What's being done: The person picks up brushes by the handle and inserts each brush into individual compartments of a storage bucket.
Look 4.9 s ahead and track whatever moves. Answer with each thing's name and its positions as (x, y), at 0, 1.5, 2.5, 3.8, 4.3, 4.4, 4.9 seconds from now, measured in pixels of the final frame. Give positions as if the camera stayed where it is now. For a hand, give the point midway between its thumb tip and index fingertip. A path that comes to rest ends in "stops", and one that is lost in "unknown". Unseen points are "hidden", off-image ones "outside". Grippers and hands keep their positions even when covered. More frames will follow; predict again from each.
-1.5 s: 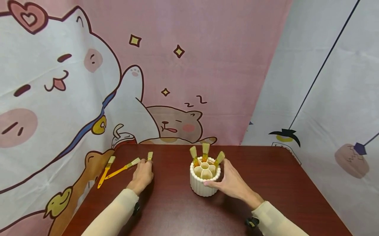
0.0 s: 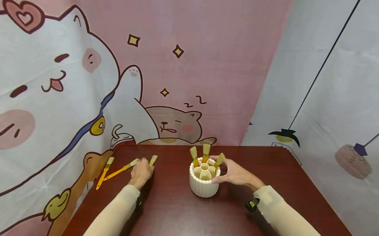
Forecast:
yellow-handled paintbrush: (150, 166) (157, 161) (170, 154) (186, 157) (190, 159) stops
left hand: (153, 167) (162, 158) (174, 150) (189, 155) (194, 159) (195, 160) (196, 162)

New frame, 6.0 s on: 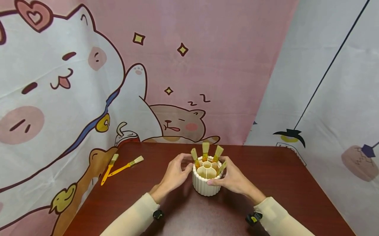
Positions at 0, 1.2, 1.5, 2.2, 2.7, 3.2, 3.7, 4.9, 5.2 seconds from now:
yellow-handled paintbrush: (126, 167) (126, 167) (124, 168) (128, 167) (133, 170) (136, 169) (137, 167) (156, 158) (159, 158)
left hand: (197, 161) (155, 161) (144, 163) (138, 166) (140, 166) (142, 167) (143, 166) (161, 157) (164, 156)

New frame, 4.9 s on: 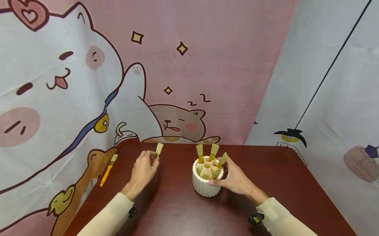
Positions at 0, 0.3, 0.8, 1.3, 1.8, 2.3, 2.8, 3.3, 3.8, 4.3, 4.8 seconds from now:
yellow-handled paintbrush: (156, 159) (158, 159) (164, 158) (170, 155) (178, 150) (183, 149) (188, 151) (192, 156) (194, 160) stops
left hand: (161, 157) (163, 156) (168, 155) (174, 151) (180, 147) (185, 146) (190, 149) (195, 155) (198, 160) (199, 162) (199, 165)

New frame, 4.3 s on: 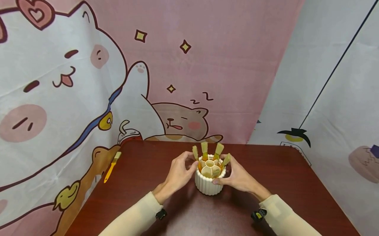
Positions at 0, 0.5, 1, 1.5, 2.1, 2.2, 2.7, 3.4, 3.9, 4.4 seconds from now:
yellow-handled paintbrush: (113, 167) (113, 167) (113, 167) (113, 167) (113, 167) (113, 167) (113, 167) (112, 166) (117, 170) (122, 170)
left hand: (201, 160) (201, 163) (200, 161) (183, 157) (154, 160) (151, 161) (136, 163) (130, 164) (130, 164) (130, 169)

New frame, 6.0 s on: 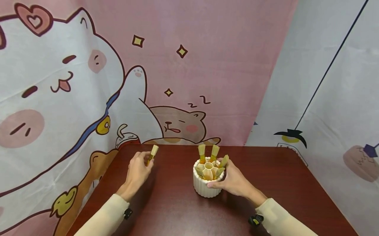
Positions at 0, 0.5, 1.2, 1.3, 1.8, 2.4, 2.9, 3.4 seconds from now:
yellow-handled paintbrush: (149, 161) (158, 161) (169, 158) (172, 157) (178, 151) (187, 151) (192, 158) (195, 161)
left hand: (155, 157) (165, 156) (175, 152) (177, 152) (182, 147) (190, 148) (196, 157) (199, 162)

